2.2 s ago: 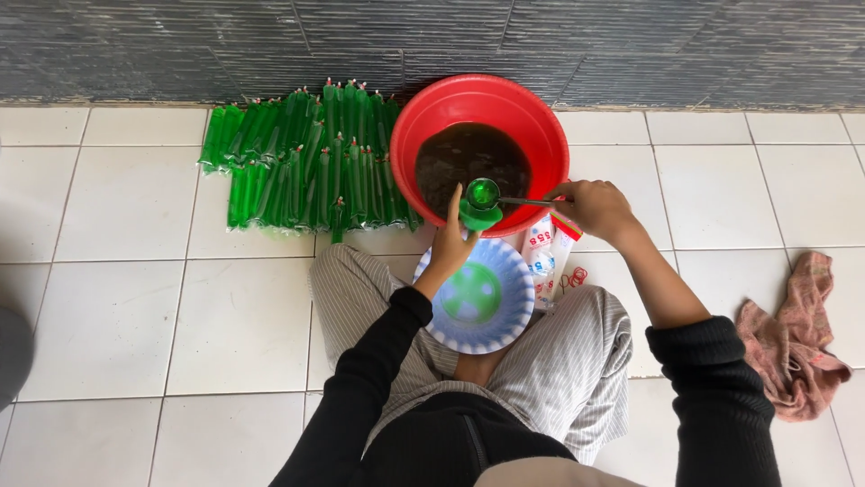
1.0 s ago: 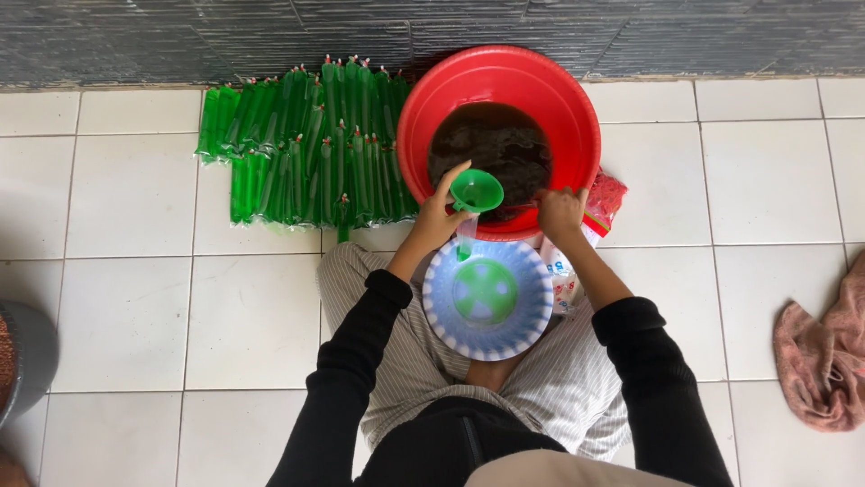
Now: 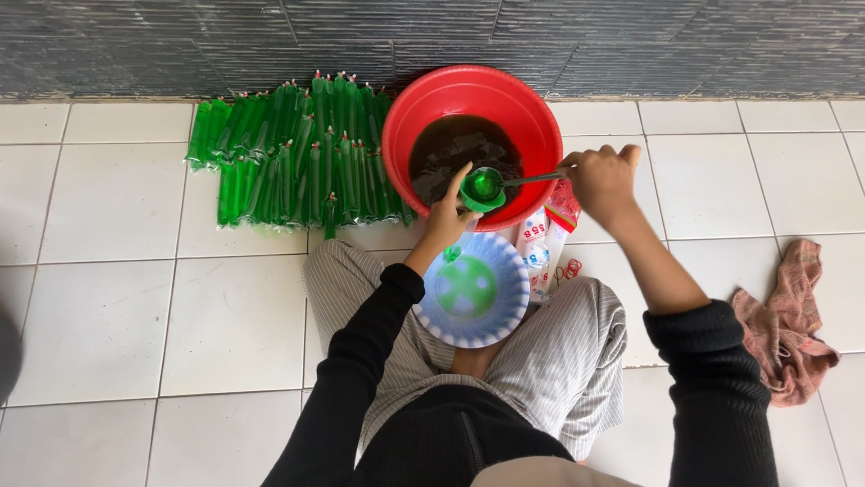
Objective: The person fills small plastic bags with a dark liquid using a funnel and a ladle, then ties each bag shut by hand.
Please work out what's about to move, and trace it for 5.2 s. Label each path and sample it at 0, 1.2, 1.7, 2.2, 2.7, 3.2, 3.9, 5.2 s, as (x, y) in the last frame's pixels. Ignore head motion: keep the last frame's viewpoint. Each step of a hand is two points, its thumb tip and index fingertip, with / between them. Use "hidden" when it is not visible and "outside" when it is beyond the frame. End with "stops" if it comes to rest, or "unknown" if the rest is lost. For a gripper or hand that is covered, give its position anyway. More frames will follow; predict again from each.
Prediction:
metal ladle: (520, 180) (501, 222) (521, 196) (527, 184) (526, 169) (513, 195) (510, 208) (542, 203)
green plastic funnel: (481, 193) (455, 193) (456, 201) (484, 203) (480, 199) (475, 209) (456, 197) (484, 212)
narrow plastic bag: (454, 248) (451, 240) (446, 243) (463, 251) (468, 246) (462, 253) (450, 246) (476, 261)
left hand: (482, 214)/(469, 164) (464, 213)/(447, 159) (459, 216)/(445, 169) (487, 223)/(472, 172) (486, 220)/(466, 168) (480, 229)/(464, 177) (466, 215)/(440, 163) (493, 233)/(477, 176)
right hand: (567, 171)/(568, 170) (517, 218)/(517, 217) (561, 185)/(562, 188) (577, 174)/(582, 171) (577, 185)/(583, 186) (536, 192)/(541, 197) (544, 198)/(547, 199) (596, 202)/(599, 205)

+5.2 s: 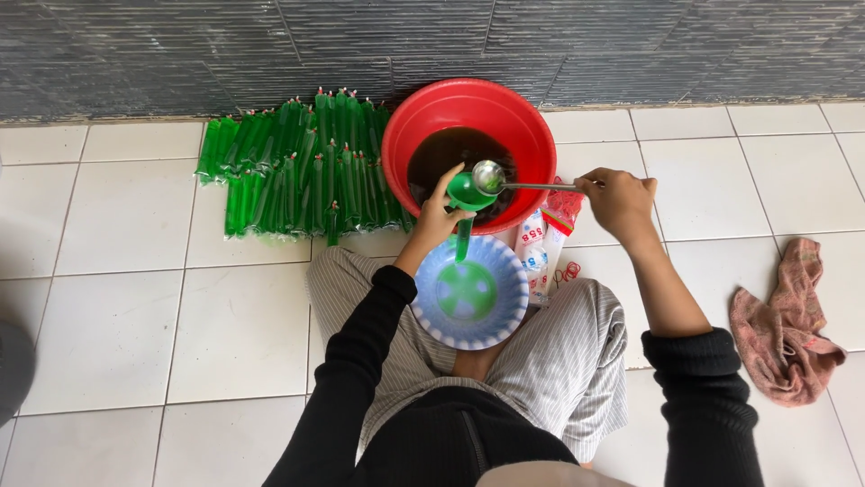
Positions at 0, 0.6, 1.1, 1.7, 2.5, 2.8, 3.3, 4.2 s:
metal ladle: (527, 185) (501, 204) (500, 208) (501, 203) (484, 280) (471, 276) (469, 267) (469, 267)
green plastic funnel: (470, 192) (466, 181) (463, 188) (466, 182) (451, 182) (458, 195) (498, 209) (464, 250)
narrow plastic bag: (464, 239) (450, 233) (445, 234) (452, 229) (444, 224) (444, 239) (443, 235) (454, 238)
left hand: (480, 212)/(462, 158) (467, 196)/(456, 157) (460, 205)/(447, 174) (463, 206)/(460, 157) (452, 203)/(454, 195) (454, 216)/(455, 212) (461, 227)/(459, 195) (480, 221)/(486, 200)
right hand: (578, 183)/(582, 187) (521, 234)/(526, 228) (518, 235)/(521, 231) (524, 235)/(519, 226) (508, 308)/(508, 302) (493, 260)/(497, 262) (523, 216)/(520, 213) (459, 225)/(464, 225)

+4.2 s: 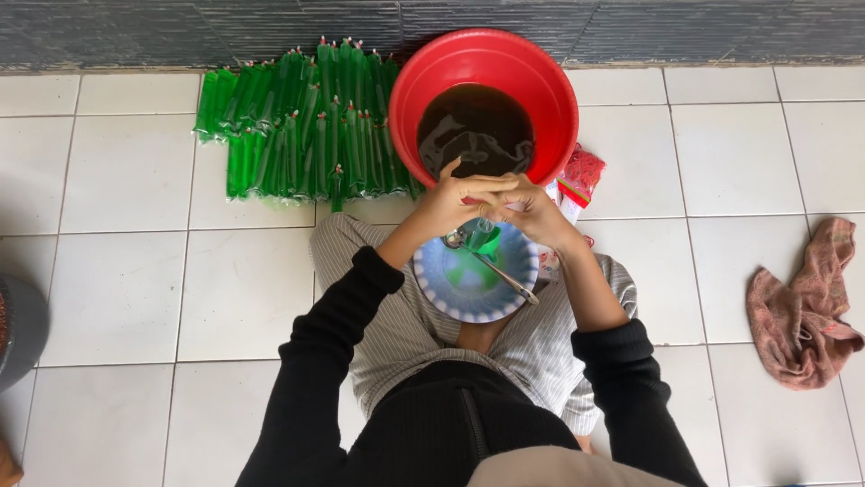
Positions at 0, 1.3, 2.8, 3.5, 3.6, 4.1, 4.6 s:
narrow plastic bag: (476, 233) (502, 242) (547, 192) (596, 175) (608, 214) (599, 238) (566, 172)
red rubber band: hidden hidden (612, 188) hidden hidden hidden (547, 120)
left hand: (505, 216)/(513, 192) (520, 237)/(509, 244) (574, 175)/(567, 172) (604, 166)/(590, 166) (600, 151)/(583, 153) (603, 155)/(591, 154) (568, 104)/(561, 108)
right hand: (482, 219)/(487, 218) (567, 250)/(569, 251) (674, 221)/(643, 216) (489, 200)/(486, 176) (533, 152)/(529, 140) (573, 133)/(564, 143) (506, 154)/(529, 117)

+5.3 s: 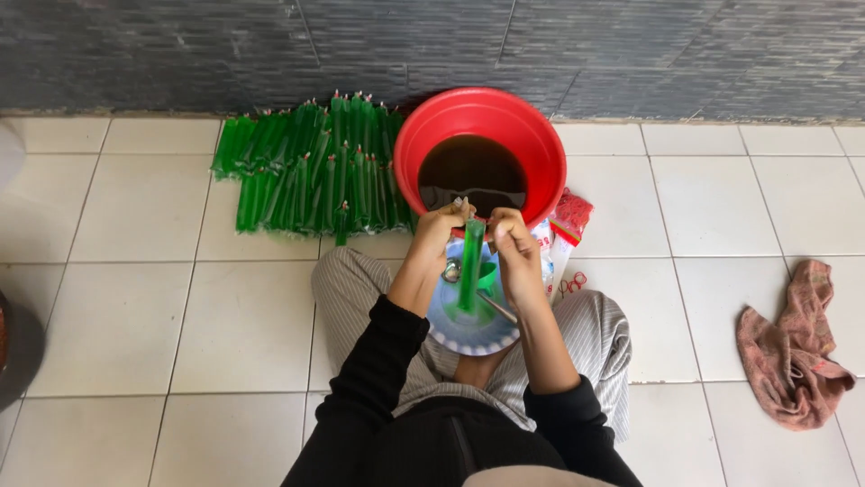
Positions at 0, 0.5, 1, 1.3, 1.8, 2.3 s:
narrow plastic bag: (470, 262) (461, 247) (474, 254) (475, 250) (468, 278) (479, 259)
red rubber band: (480, 221) (467, 229) (478, 235) (487, 239) (491, 239) (495, 238)
left hand: (471, 201)/(475, 212) (465, 221)/(459, 228) (485, 236)/(479, 235) (483, 233)/(483, 230) (504, 244)/(502, 238) (485, 232)/(497, 238)
right hand: (499, 228)/(491, 243) (490, 232)/(477, 221) (480, 251)/(486, 251) (487, 244)/(488, 239) (501, 246)/(498, 219) (512, 241)/(526, 214)

